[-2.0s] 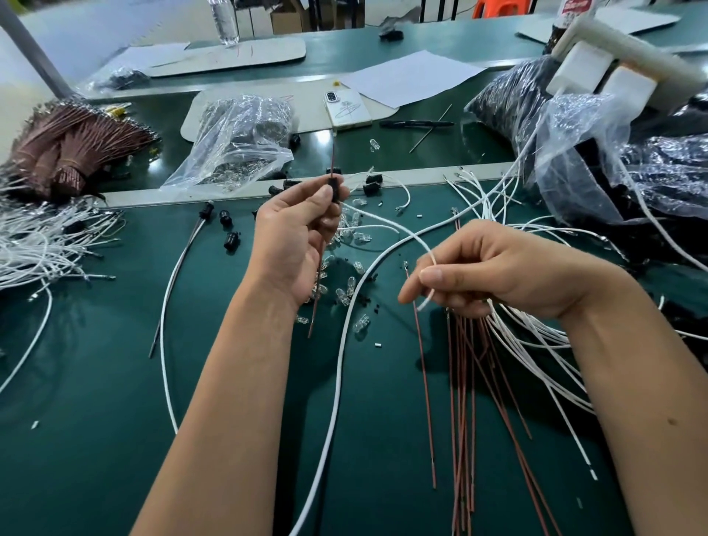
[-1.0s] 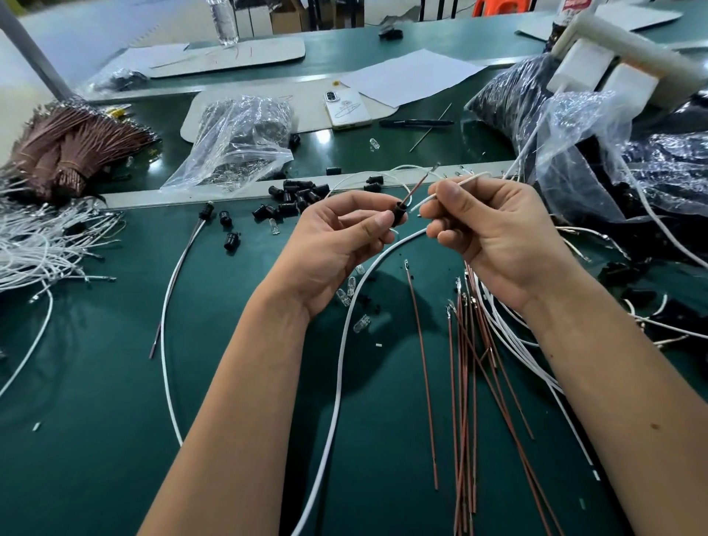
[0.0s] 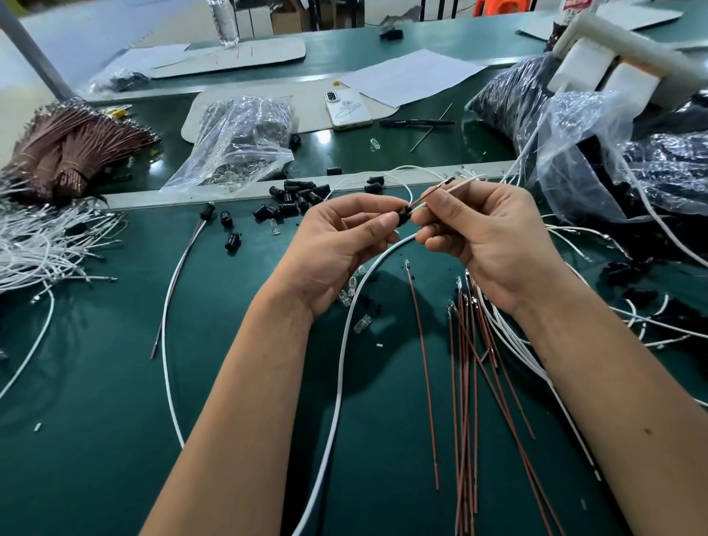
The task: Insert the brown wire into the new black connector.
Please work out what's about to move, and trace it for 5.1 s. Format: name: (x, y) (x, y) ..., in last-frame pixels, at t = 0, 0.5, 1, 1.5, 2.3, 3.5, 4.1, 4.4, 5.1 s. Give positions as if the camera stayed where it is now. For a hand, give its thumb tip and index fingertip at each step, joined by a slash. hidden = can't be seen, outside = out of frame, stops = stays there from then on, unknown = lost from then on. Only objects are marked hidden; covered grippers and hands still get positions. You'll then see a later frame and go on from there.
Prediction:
small black connector: (404, 214) (408, 213) (415, 208) (419, 208) (422, 218) stops
brown wire with metal terminal: (426, 196) (427, 190) (430, 182) (436, 180) (394, 274) (384, 263) (394, 285) (389, 284) (370, 285)
thin white wire: (473, 179) (473, 182) (480, 177) (481, 181) (473, 187) (476, 183) (464, 190) (468, 188) (477, 172)
left hand: (395, 224)/(401, 211) (400, 221)/(403, 212) (409, 215)/(408, 211) (413, 214)/(410, 213) (416, 215)/(411, 222) (412, 219)/(402, 230) (419, 213)/(430, 223) (418, 214)/(423, 222) (413, 216)/(413, 216)
right hand: (434, 193)/(423, 203) (425, 197)/(423, 206) (429, 190)/(430, 201) (431, 190)/(431, 206) (437, 188)/(434, 208) (429, 192)/(434, 214) (429, 194)/(431, 217) (436, 189)/(439, 217) (431, 186)/(439, 207)

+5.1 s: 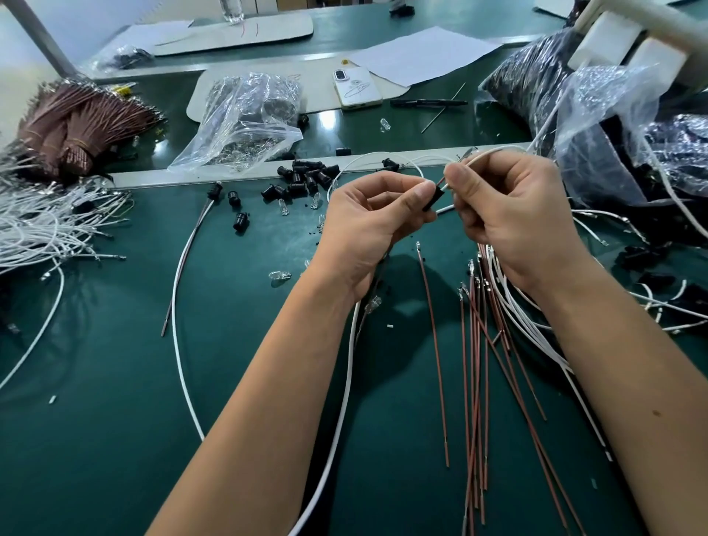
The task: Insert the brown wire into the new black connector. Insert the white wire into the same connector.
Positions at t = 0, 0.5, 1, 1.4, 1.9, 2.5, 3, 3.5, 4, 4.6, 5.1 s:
small black connector: (433, 197) (435, 187) (357, 165) (300, 149) (333, 155) (337, 154) (317, 148) (340, 154) (373, 159) (436, 186) (351, 142)
brown wire with metal terminal: (382, 265) (378, 260) (341, 247) (318, 227) (338, 229) (340, 225) (329, 221) (342, 228) (363, 230) (399, 243) (350, 221)
thin white wire: (496, 149) (501, 147) (513, 146) (379, 121) (475, 105) (456, 144) (402, 97) (423, 114) (448, 116) stops
thin white wire: hidden hidden hidden hidden hidden hidden hidden hidden (504, 272) (455, 105) (396, 199)
left hand: (427, 196)/(426, 195) (428, 202)/(425, 192) (361, 179)/(355, 174) (309, 158)/(301, 156) (339, 164)/(331, 160) (342, 163)/(335, 156) (326, 153)/(317, 151) (347, 162)/(338, 156) (376, 169)/(370, 163) (427, 197)/(431, 187) (349, 152)/(373, 147)
right hand: (447, 164)/(454, 186) (444, 163)/(450, 183) (470, 163)/(470, 179) outside/(421, 19) (431, 100)/(432, 99) (417, 212)/(445, 209) (419, 93)/(419, 87) (447, 152)/(445, 157) (472, 239)/(508, 251) (465, 64)/(466, 92) (400, 236)/(412, 232)

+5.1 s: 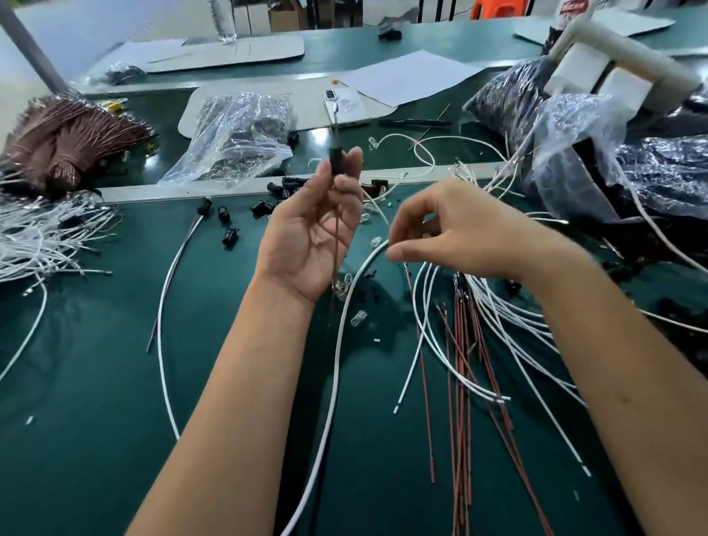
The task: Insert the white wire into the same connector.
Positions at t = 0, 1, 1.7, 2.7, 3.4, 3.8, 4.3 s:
small black connector: (337, 161) (392, 209) (403, 211) stops
brown wire with metal terminal: (336, 238) (356, 263) (365, 258) (421, 194) (428, 196) (421, 198) (423, 197)
thin white wire: (382, 216) (465, 173) (464, 178) (456, 185) (460, 180) (455, 169) (461, 166)
left hand: (335, 171)/(359, 166) (386, 218)/(396, 207) (396, 223)/(408, 206) (399, 222)/(405, 207) (396, 214)/(402, 212) (398, 214)/(401, 212) (400, 210)/(404, 211)
right hand: (386, 252)/(398, 248) (438, 194)/(435, 185) (427, 198)/(428, 194) (417, 206)/(426, 213) (419, 207)/(430, 216) (431, 189)/(427, 200) (429, 191)/(438, 199)

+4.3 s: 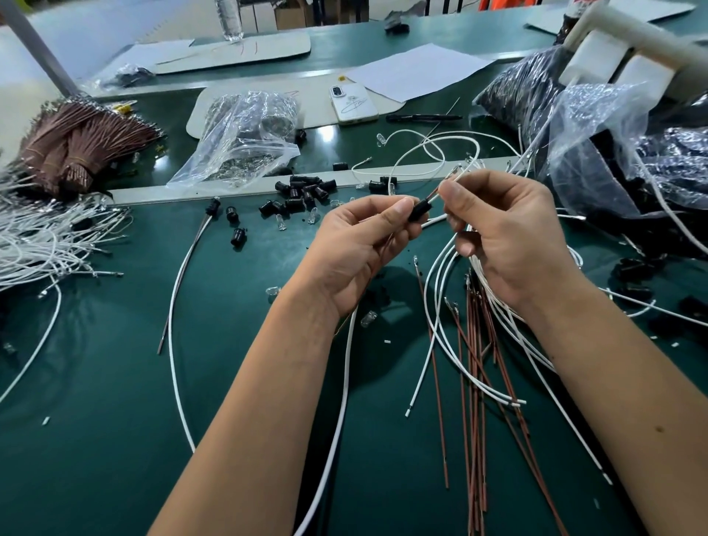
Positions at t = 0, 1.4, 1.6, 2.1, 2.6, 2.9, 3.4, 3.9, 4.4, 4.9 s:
small black connector: (419, 210) (421, 207) (422, 207) (427, 209) (416, 221) (413, 215) (402, 205) (401, 201) (408, 199) (407, 199)
brown wire with metal terminal: (434, 195) (437, 192) (437, 192) (439, 190) (432, 214) (425, 207) (402, 243) (416, 260) (420, 248) (432, 250)
thin white wire: (473, 161) (481, 159) (480, 160) (475, 159) (469, 129) (477, 126) (513, 149) (522, 165) stops
left hand: (410, 208)/(414, 209) (422, 230)/(414, 209) (422, 231)/(415, 210) (420, 230)/(416, 214) (417, 243)/(418, 217) (412, 238)/(412, 214) (402, 215)/(406, 196) (400, 207)/(405, 203) (404, 200)/(413, 204) (408, 202)/(415, 206)
right hand: (440, 188)/(450, 196) (446, 182)/(455, 197) (445, 182)/(451, 200) (439, 189)/(444, 204) (435, 189)/(441, 203) (429, 193)/(436, 206) (434, 193)/(447, 184) (429, 195)/(440, 191) (430, 193)/(445, 186) (429, 193)/(444, 186)

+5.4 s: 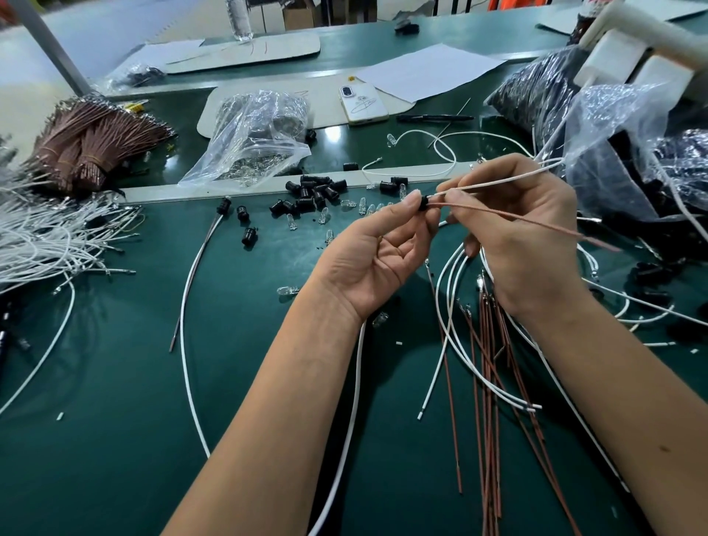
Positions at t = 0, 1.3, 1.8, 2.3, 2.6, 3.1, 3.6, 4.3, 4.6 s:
small black connector: (423, 203) (442, 200) (440, 203) (437, 208) (436, 212) (405, 196) (347, 179) (420, 216) (424, 216)
brown wire with metal terminal: (503, 214) (568, 212) (569, 219) (566, 205) (540, 226) (484, 193) (439, 231) (382, 278) (388, 280)
thin white wire: (544, 168) (549, 178) (546, 177) (552, 172) (556, 168) (551, 166) (542, 166) (517, 175) (516, 174)
left hand: (423, 203)/(427, 207) (434, 211)/(446, 207) (435, 211)/(448, 208) (433, 209)/(444, 208) (427, 215)/(431, 215) (404, 200)/(399, 199) (343, 163)/(364, 172) (414, 214)/(416, 222) (418, 215)/(421, 219)
right hand: (447, 190)/(466, 183) (449, 190)/(477, 186) (451, 192)/(473, 188) (446, 198)/(469, 194) (442, 206)/(461, 202) (481, 180)/(478, 167) (488, 178)/(489, 171) (453, 194)/(453, 190) (455, 191)/(451, 189)

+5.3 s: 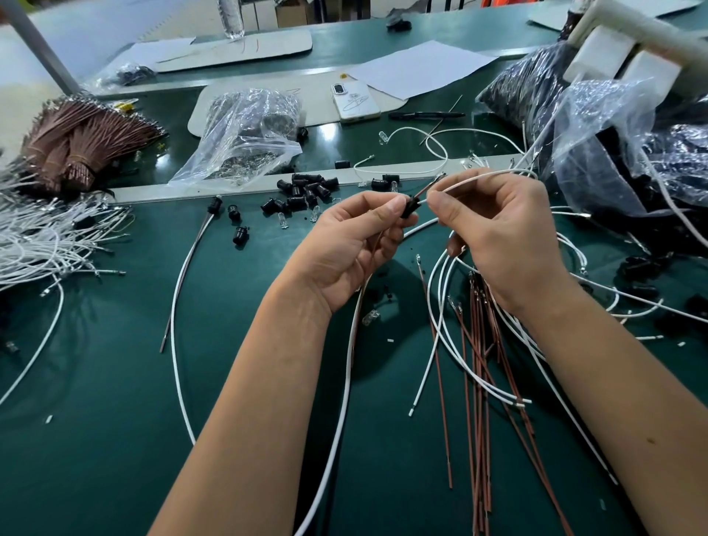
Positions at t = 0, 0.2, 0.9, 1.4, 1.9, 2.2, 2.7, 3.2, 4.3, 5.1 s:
small black connector: (409, 207) (415, 208) (420, 209) (422, 213) (417, 206) (424, 203) (422, 203) (421, 207) (421, 208) (430, 205)
thin white wire: (507, 171) (509, 173) (518, 165) (518, 163) (523, 177) (526, 176) (521, 164) (515, 166) (510, 171) (512, 162)
left hand: (404, 208)/(405, 205) (407, 211)/(406, 208) (411, 204)/(418, 212) (416, 205)/(422, 218) (414, 198)/(409, 213) (417, 215)/(415, 210) (416, 208)/(420, 213) (414, 212)/(418, 212) (412, 217)/(415, 218) (422, 212)/(421, 214)
right hand: (429, 196)/(433, 195) (428, 197)/(431, 200) (437, 193)/(443, 201) (432, 197)/(440, 205) (440, 190)/(442, 193) (443, 193)/(444, 195) (443, 194)/(442, 192) (440, 202)/(438, 208) (439, 196)/(437, 205) (446, 183)/(447, 205)

